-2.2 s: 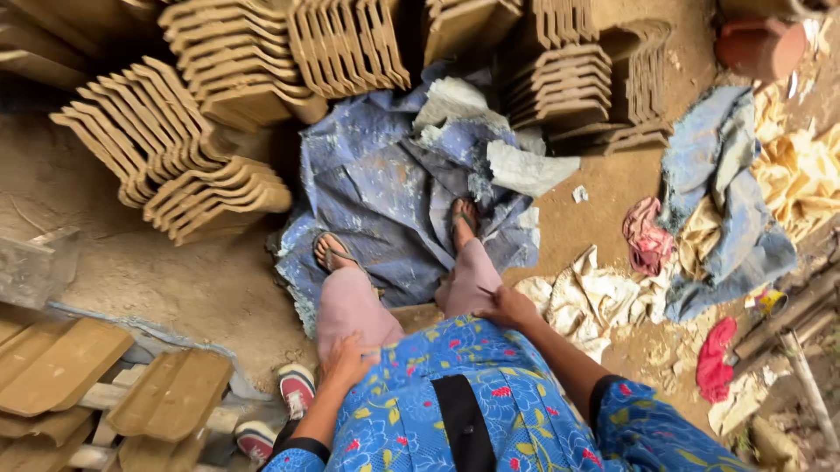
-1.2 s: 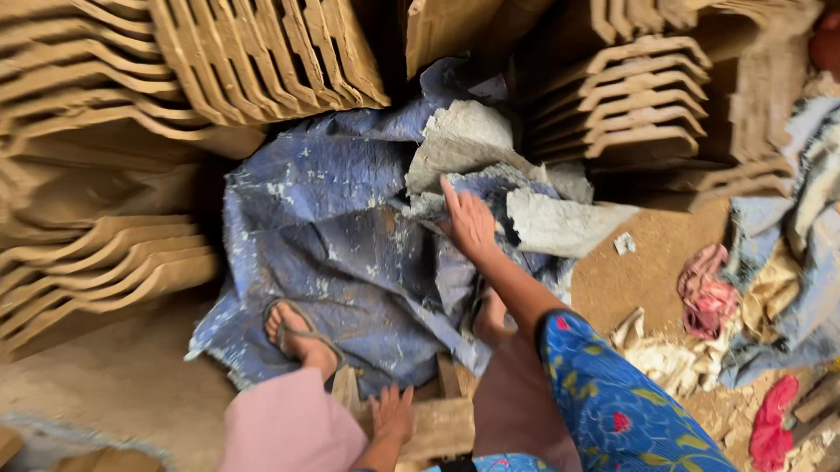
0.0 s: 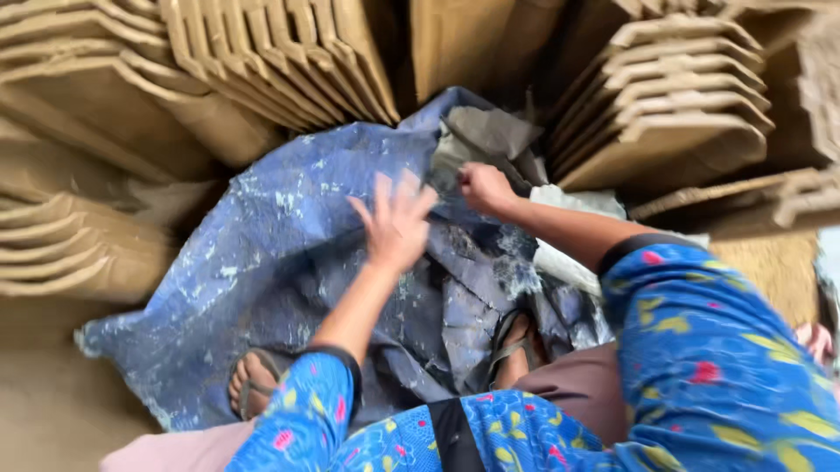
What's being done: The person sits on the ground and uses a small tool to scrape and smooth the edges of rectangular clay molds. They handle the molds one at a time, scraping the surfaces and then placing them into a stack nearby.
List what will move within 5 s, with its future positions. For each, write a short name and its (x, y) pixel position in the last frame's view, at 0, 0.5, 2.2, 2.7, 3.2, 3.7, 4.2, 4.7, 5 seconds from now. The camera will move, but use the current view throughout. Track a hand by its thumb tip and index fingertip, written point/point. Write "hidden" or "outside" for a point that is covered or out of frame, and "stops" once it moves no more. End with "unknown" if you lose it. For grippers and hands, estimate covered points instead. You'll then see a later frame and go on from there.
curved brown clay tile: hidden hidden (528, 391) (326, 373) (304, 375) (319, 395) (336, 390) (343, 368) (357, 379)
small scraping knife: hidden hidden hidden (360, 304) (318, 386) (356, 297) (365, 282) (391, 327) (402, 263)
worn blue tarp: (341, 275) (386, 279) (331, 366) stops
left hand: (425, 222)/(438, 206) (397, 218)/(389, 185) (427, 470)/(429, 466) (287, 390)/(268, 382) (274, 400)/(249, 376) (301, 410)/(272, 391) (319, 410)/(293, 391) (335, 394)/(307, 381) (345, 402)/(319, 388)
right hand: (459, 191)/(465, 189) (738, 206)/(748, 208) (573, 280)/(612, 291) (367, 326)/(384, 317) (310, 395)/(311, 382) (364, 313)/(364, 306) (380, 292)/(380, 288) (362, 321)/(362, 319) (403, 265)/(400, 264)

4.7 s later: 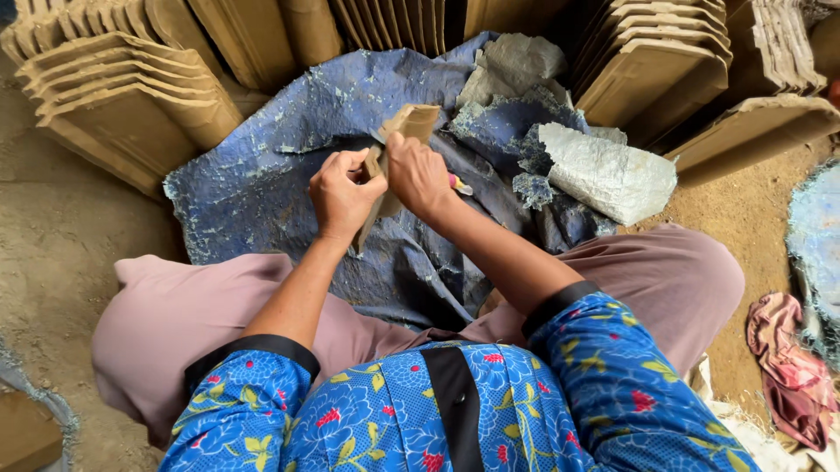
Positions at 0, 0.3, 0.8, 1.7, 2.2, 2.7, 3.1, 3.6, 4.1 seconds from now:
curved brown clay tile: (391, 151) (401, 160) (396, 160) (408, 154) (399, 154) (387, 161) (381, 158) stops
small scraping knife: (423, 161) (436, 125) (423, 147) (439, 123) (431, 102) (410, 116) (398, 134) (388, 147) (380, 150)
left hand: (380, 176)/(364, 152) (386, 182)/(373, 157) (383, 179)/(370, 153) (397, 179)/(384, 158) (388, 174)/(372, 153) (382, 168)/(365, 142) (380, 169)/(361, 142) (375, 168)/(357, 142) (369, 167)/(352, 141)
right hand: (402, 151)/(402, 151) (437, 126)/(434, 127) (411, 151)/(409, 147) (440, 129)/(438, 126) (425, 109)/(431, 115) (412, 115)/(400, 139) (402, 126)/(390, 150) (392, 134)/(380, 160) (384, 139)/(373, 168)

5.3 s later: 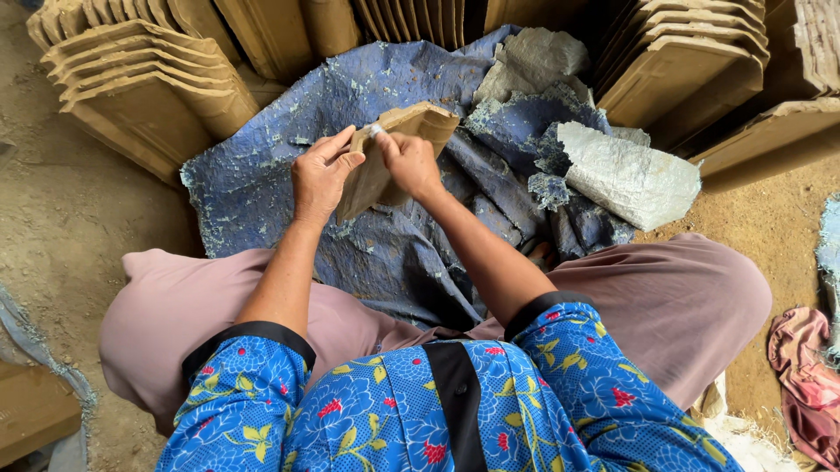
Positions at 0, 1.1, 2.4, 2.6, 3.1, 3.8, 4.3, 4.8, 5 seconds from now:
curved brown clay tile: (381, 160) (395, 155) (424, 155) (429, 157) (383, 177) (382, 174) (374, 180) (380, 179) (374, 184)
small scraping knife: (381, 135) (457, 128) (459, 139) (465, 134) (443, 151) (431, 157) (420, 174) (451, 189) (447, 191)
left hand: (366, 154)/(353, 127) (368, 149)/(357, 126) (398, 172)/(403, 155) (396, 175)/(406, 158) (382, 169)/(375, 151) (413, 177)/(384, 164) (409, 178)/(380, 166) (399, 192)/(379, 168) (365, 171)/(365, 167)
right hand: (376, 136)/(386, 164) (453, 132)/(451, 131) (463, 160)/(464, 152) (465, 157)/(467, 155) (441, 170)/(438, 172) (442, 179)/(440, 178) (429, 183)/(428, 185) (451, 192)/(456, 193) (454, 183)/(457, 188)

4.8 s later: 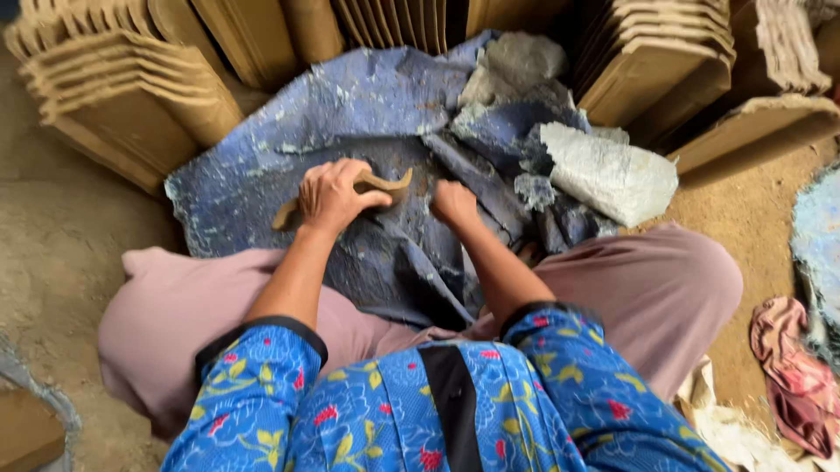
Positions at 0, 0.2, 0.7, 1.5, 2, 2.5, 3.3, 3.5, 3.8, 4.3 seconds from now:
curved brown clay tile: (364, 187) (358, 193) (323, 185) (323, 179) (325, 185) (312, 184) (306, 175) (319, 197) (333, 221) (367, 180)
small scraping knife: (434, 197) (431, 198) (368, 176) (364, 172) (418, 201) (359, 178) (355, 162) (368, 200) (369, 243) (376, 174)
left hand: (383, 200)/(362, 177) (349, 180)/(348, 177) (315, 191)/(292, 160) (315, 175)/(268, 147) (320, 181)/(278, 152) (316, 185)/(274, 155) (334, 171)/(290, 131) (250, 149)/(245, 175) (307, 196)/(291, 195) (344, 212)/(348, 194)
right hand: (435, 199)/(440, 200) (437, 190)/(440, 196) (372, 186)/(374, 187) (376, 190)/(373, 188) (428, 209)/(428, 209) (370, 186)/(371, 192) (352, 191)/(356, 175) (364, 227)/(368, 211) (378, 276)/(378, 257) (371, 177)/(379, 174)

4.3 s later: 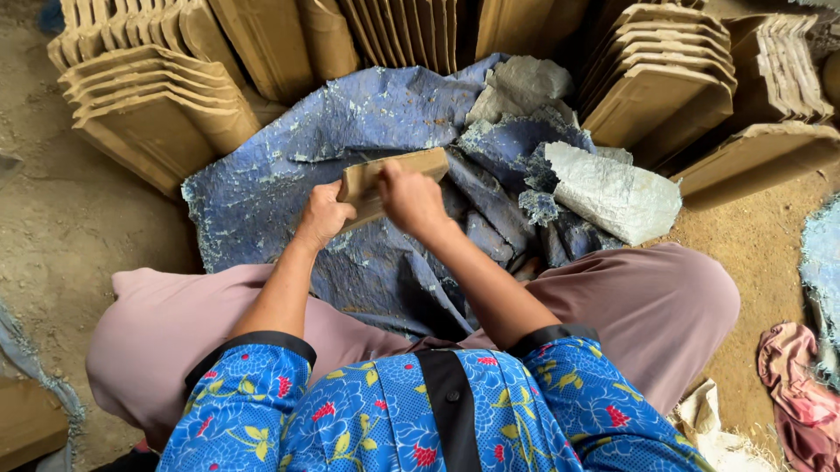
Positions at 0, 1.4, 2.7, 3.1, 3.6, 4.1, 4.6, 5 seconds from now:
curved brown clay tile: (377, 186) (384, 186) (412, 184) (368, 185) (385, 188) (373, 189) (393, 179) (385, 182)
small scraping knife: (385, 181) (460, 187) hidden (433, 173) (480, 187) (414, 162) (353, 172) (377, 181)
left hand: (352, 216)/(357, 200) (354, 191)/(350, 186) (352, 187)/(348, 193) (355, 184)/(351, 179) (361, 183)/(352, 179) (323, 161)/(342, 187) (329, 163)/(344, 182) (329, 161)/(340, 180)
right hand: (380, 184)/(388, 181) (457, 187)/(465, 190) (338, 184)/(349, 188) (414, 169)/(412, 168) (481, 183)/(480, 188) (414, 160)/(402, 178) (356, 177)/(352, 205) (365, 190)/(363, 187)

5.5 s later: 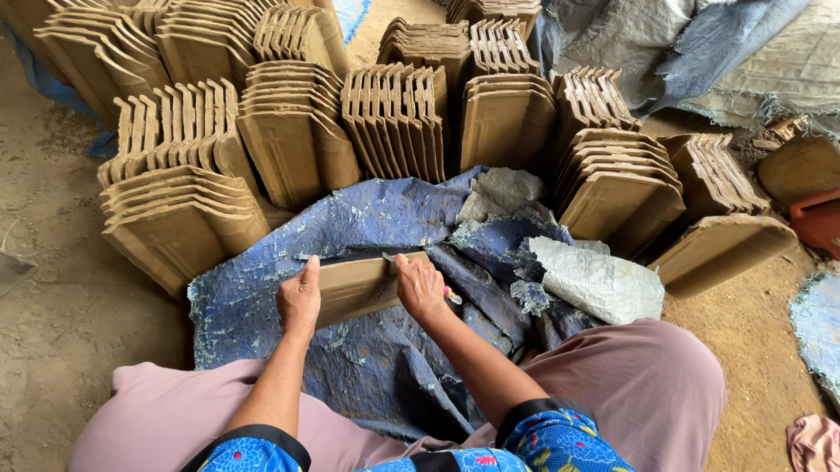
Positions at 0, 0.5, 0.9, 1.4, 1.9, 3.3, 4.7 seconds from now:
curved brown clay tile: (361, 287) (360, 285) (354, 288) (346, 293) (376, 293) (386, 278) (386, 275)
small scraping knife: (408, 269) (448, 276) (421, 272) (419, 269) (356, 281) (417, 241) (418, 222)
left hand: (314, 257)/(318, 271) (292, 261)/(295, 275) (284, 262)/(287, 276) (269, 270)/(273, 285) (336, 300)/(351, 287) (372, 282)/(368, 267) (371, 274)/(370, 269)
right hand: (407, 276)/(403, 272) (449, 281)/(450, 286) (425, 283)/(425, 285) (410, 286)/(416, 277) (366, 283)/(375, 282) (426, 255)/(424, 251) (412, 222)/(415, 241)

